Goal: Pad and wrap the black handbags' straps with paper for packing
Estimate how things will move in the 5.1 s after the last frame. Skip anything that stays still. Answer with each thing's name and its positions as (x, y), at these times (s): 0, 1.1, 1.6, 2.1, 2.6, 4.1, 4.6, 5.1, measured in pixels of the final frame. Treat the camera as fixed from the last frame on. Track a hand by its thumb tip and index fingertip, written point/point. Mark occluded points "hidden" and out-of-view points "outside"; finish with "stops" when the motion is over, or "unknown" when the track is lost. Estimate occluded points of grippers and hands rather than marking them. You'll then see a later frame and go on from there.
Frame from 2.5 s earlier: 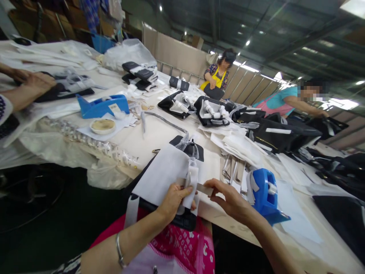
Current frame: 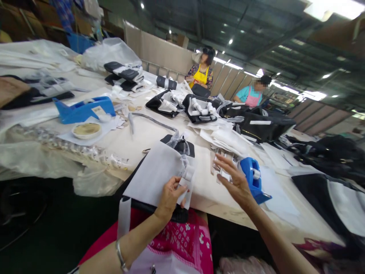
black handbag with white sheet: (161, 177) (152, 174) (159, 173) (159, 176) (159, 175) (160, 173) (172, 155) (172, 155)
brown and white paper strip: (186, 174) (189, 173) (189, 174) (181, 181) (185, 183) (183, 173) (185, 175) (188, 177)
left hand: (188, 184)/(184, 184) (192, 187)/(180, 181) (191, 185)/(180, 181) (191, 184)/(182, 176) (189, 187)/(185, 186) (182, 182)/(190, 175) unknown
right hand: (219, 174)/(213, 162) (270, 203)/(269, 204) (234, 205)/(232, 210) (186, 186)/(187, 191) (190, 188)/(191, 191) (181, 182)/(187, 172) unknown

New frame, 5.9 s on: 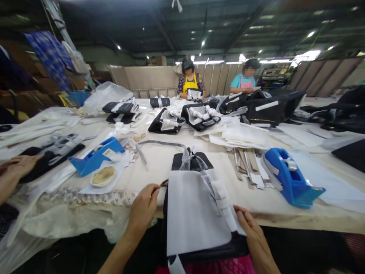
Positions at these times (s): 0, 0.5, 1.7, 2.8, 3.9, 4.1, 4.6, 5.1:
black handbag with white sheet: (200, 209) (195, 197) (199, 199) (198, 215) (202, 211) (199, 214) stops
black strap in translucent sleeve: (160, 142) (156, 141) (170, 88) (182, 153) (185, 159) (161, 146) (169, 154) (160, 156)
left hand: (161, 189)/(164, 189) (191, 141)/(192, 144) (186, 142)/(183, 142) (189, 178)/(194, 182) (186, 191)/(192, 192) (170, 167)/(175, 169) (182, 178)/(182, 176) (179, 175)/(178, 171)
right hand: (237, 210)/(232, 206) (238, 183)/(232, 179) (149, 58)/(127, 46) (189, 145)/(185, 151) (192, 124)/(185, 130) (178, 175)/(173, 173) (176, 209)/(176, 212) (190, 182)/(182, 194)

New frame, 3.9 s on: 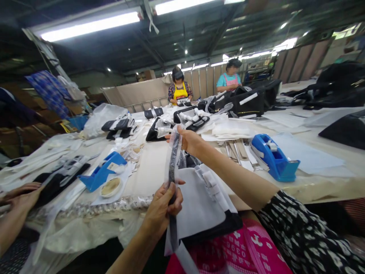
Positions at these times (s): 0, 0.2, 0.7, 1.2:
black handbag with white sheet: (200, 199) (194, 203) stops
black strap in translucent sleeve: (174, 156) (152, 149) (160, 155) (153, 157)
left hand: (176, 180)/(182, 181) (161, 163)/(166, 164) (172, 171)/(174, 170) (168, 168)/(169, 167)
right hand: (176, 127)/(171, 133) (169, 169)/(166, 169) (173, 198)/(174, 202) (181, 175)/(176, 186)

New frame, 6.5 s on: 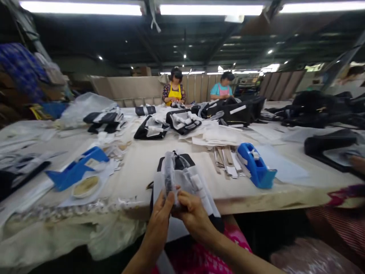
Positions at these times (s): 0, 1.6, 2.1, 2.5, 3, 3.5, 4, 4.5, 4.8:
black strap in translucent sleeve: (169, 175) hidden hidden hidden (172, 181) (172, 181) (171, 184) stops
white foam padding strip: (164, 263) (164, 263) (164, 263) (164, 263) (164, 263) (164, 263) outside (160, 213) (170, 211)

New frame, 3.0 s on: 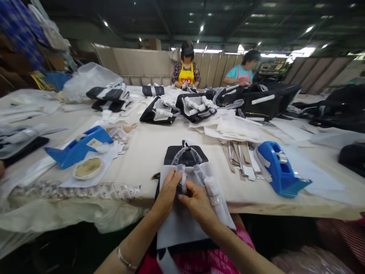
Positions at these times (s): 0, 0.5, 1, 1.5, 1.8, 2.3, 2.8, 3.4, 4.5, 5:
black handbag with white sheet: (191, 199) (192, 201) (194, 199) (192, 200) (190, 200) (184, 199) (182, 203) (181, 205) (195, 206) (194, 206)
black strap in translucent sleeve: (182, 179) (182, 179) (181, 184) (179, 185) (177, 183) (177, 185) (174, 192) (171, 189) (178, 194) (176, 195)
white foam padding strip: (168, 263) (168, 263) outside (166, 213) (177, 213) (180, 211) (177, 225) (173, 207) (169, 202) (167, 203)
left hand: (182, 170)/(185, 171) (175, 174)/(174, 169) outside (157, 208)/(167, 205) (172, 202)/(174, 193) (177, 200)/(181, 199) (172, 206)/(178, 209) (167, 218)/(174, 205) (171, 205)/(174, 212) unknown
right hand: (179, 197)/(177, 192) (181, 196)/(181, 195) (178, 201)/(180, 203) (178, 205)/(177, 207) (180, 206)/(177, 209) (181, 208)/(181, 206) (176, 221)/(176, 223) (175, 202)/(174, 205) (252, 191)/(250, 192) (256, 166)/(249, 163)

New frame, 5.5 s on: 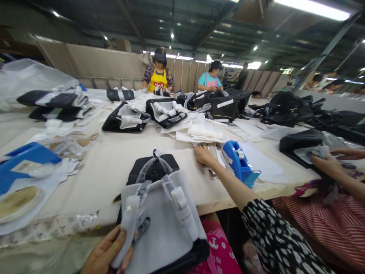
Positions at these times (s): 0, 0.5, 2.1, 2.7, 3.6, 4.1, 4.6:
black handbag with white sheet: (161, 221) (162, 218) (157, 215) (154, 220) (145, 232) stops
black strap in translucent sleeve: (138, 215) (141, 210) (136, 213) (134, 211) (129, 216) (124, 221) (122, 221)
white foam padding strip: (128, 227) (130, 223) (127, 231) (128, 232) (127, 232) (120, 241) (120, 241)
brown and white paper strip: hidden (190, 157) (145, 232) (144, 226) (131, 239) (112, 233) (114, 235)
left hand: (131, 227)/(135, 234) (129, 225)/(136, 232) (123, 236)/(121, 232) (124, 236)/(130, 228) (121, 236)/(133, 232) (122, 236)/(129, 226) (124, 236)/(132, 224)
right hand: (202, 158)/(196, 149) (192, 146)/(194, 145) (150, 232)/(152, 229) (141, 230)/(138, 228) (138, 233)/(134, 245) (130, 224)/(126, 230) (131, 223)/(124, 228)

